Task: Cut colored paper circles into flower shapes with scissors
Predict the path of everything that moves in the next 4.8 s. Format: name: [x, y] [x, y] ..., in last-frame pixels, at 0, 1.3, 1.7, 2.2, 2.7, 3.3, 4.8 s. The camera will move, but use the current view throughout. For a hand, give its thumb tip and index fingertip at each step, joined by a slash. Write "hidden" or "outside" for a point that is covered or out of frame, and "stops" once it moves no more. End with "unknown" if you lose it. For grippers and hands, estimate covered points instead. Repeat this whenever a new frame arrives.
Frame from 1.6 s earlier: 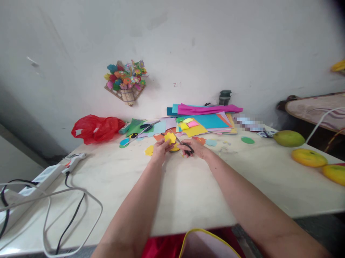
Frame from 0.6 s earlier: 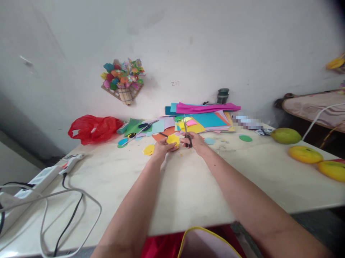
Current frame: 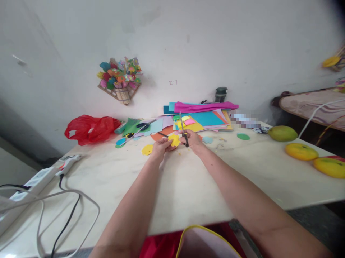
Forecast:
black-handled scissors: [184, 134] [184, 134] [185, 134] [180, 142] stops
yellow paper flower: [174, 140] [174, 142] [168, 134] stops
left hand: [174, 140]/[171, 142] [174, 144]/[174, 144] [169, 139]/[168, 139] [167, 137]/[165, 137] stops
right hand: [179, 139]/[180, 133] [179, 138]/[180, 133] [179, 134]/[181, 134] [173, 143]/[176, 146] [172, 145]/[176, 148] stops

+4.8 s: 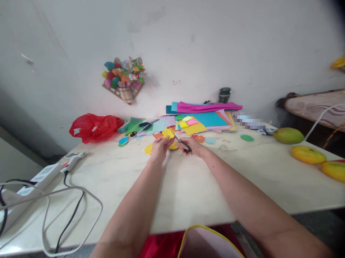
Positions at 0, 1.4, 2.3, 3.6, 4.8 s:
yellow paper flower: [168, 134] [167, 138] [170, 140] [172, 140] [175, 142]
left hand: [169, 137]/[168, 137] [170, 138]/[169, 138] [172, 138]/[169, 140] [172, 139]/[168, 142] [175, 143]/[172, 144]
right hand: [174, 145]/[179, 148] [175, 149]/[180, 150] [176, 147]/[182, 149] [175, 147]/[182, 148] [180, 141]/[180, 135]

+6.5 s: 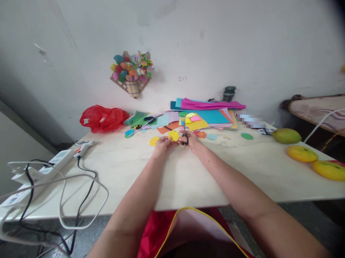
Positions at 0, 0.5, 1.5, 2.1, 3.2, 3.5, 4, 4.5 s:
black-handled scissors: [185, 133] [185, 134] [194, 132] [194, 136] [199, 140] stops
yellow paper flower: [174, 135] [174, 135] [156, 136] [157, 140] [152, 141] stops
left hand: [174, 138]/[171, 139] [174, 137]/[171, 139] [153, 135]/[153, 136] [162, 142]/[153, 134] [171, 141]/[170, 138] [171, 142]/[170, 138] [171, 140]/[171, 138] [170, 133]/[173, 139]
right hand: [179, 139]/[180, 132] [179, 139]/[181, 132] [191, 137]/[194, 135] [194, 140]/[196, 138] [177, 142]/[174, 140] [178, 140]/[177, 141] [181, 137]/[179, 138] [175, 141]/[174, 142]

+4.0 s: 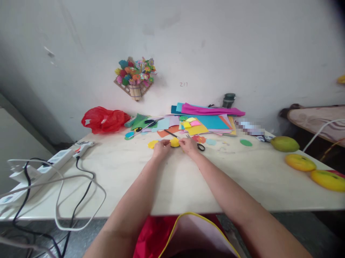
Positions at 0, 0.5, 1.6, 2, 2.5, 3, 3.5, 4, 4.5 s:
left hand: [170, 144]/[171, 141] [169, 137]/[172, 142] [173, 141]/[171, 144] [172, 140]/[170, 141] [175, 143]/[173, 142] [170, 140]/[168, 144] [169, 139]/[170, 142] [169, 139]/[169, 143] [175, 143]/[173, 145]
right hand: [180, 141]/[179, 142] [175, 145]/[173, 146] [176, 141]/[179, 145] [175, 143]/[181, 145] [174, 141]/[183, 146] [176, 139]/[176, 143] [176, 143]/[173, 143] [176, 145]/[173, 144] [177, 146]/[174, 138]

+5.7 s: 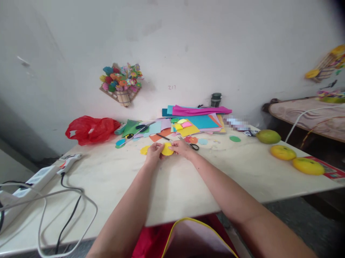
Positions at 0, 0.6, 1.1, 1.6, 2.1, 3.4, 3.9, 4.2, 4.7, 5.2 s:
light blue paper flower: [203, 141] hidden hidden [177, 136] [163, 145] [167, 148] stops
left hand: [166, 143]/[162, 147] [168, 146]/[164, 148] [165, 146]/[162, 147] [163, 145]/[163, 145] [160, 142]/[162, 144] [159, 140]/[165, 147] [169, 149]/[166, 151] stops
right hand: [167, 146]/[172, 150] [198, 139]/[198, 136] [201, 141]/[203, 139] [177, 137]/[173, 135] [171, 147]/[167, 147] [169, 145]/[173, 148] [169, 145]/[172, 149] [169, 146]/[173, 149] [169, 146]/[173, 149] [171, 140]/[171, 146]

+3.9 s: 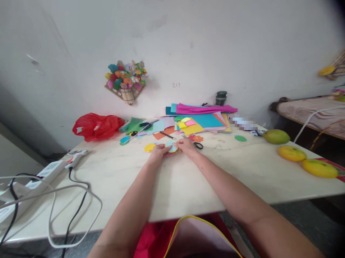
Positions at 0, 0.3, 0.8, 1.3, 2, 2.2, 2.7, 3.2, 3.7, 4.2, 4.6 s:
left hand: [173, 147]/[169, 148] [173, 147]/[170, 148] [173, 147]/[169, 149] [173, 146]/[169, 148] [174, 147]/[169, 149] [174, 147]/[169, 149] [171, 143]/[171, 146] [172, 145]/[173, 145] [173, 148]/[172, 148] [172, 145]/[170, 144] [169, 143]/[167, 141]
right hand: [173, 143]/[176, 147] [173, 143]/[176, 147] [173, 144]/[177, 147] [175, 138]/[175, 144] [172, 145]/[177, 147] [173, 145]/[177, 147] [172, 141]/[179, 145] [172, 142]/[177, 146] [173, 145]/[176, 146] [191, 139]/[190, 138] [193, 146]/[193, 143]

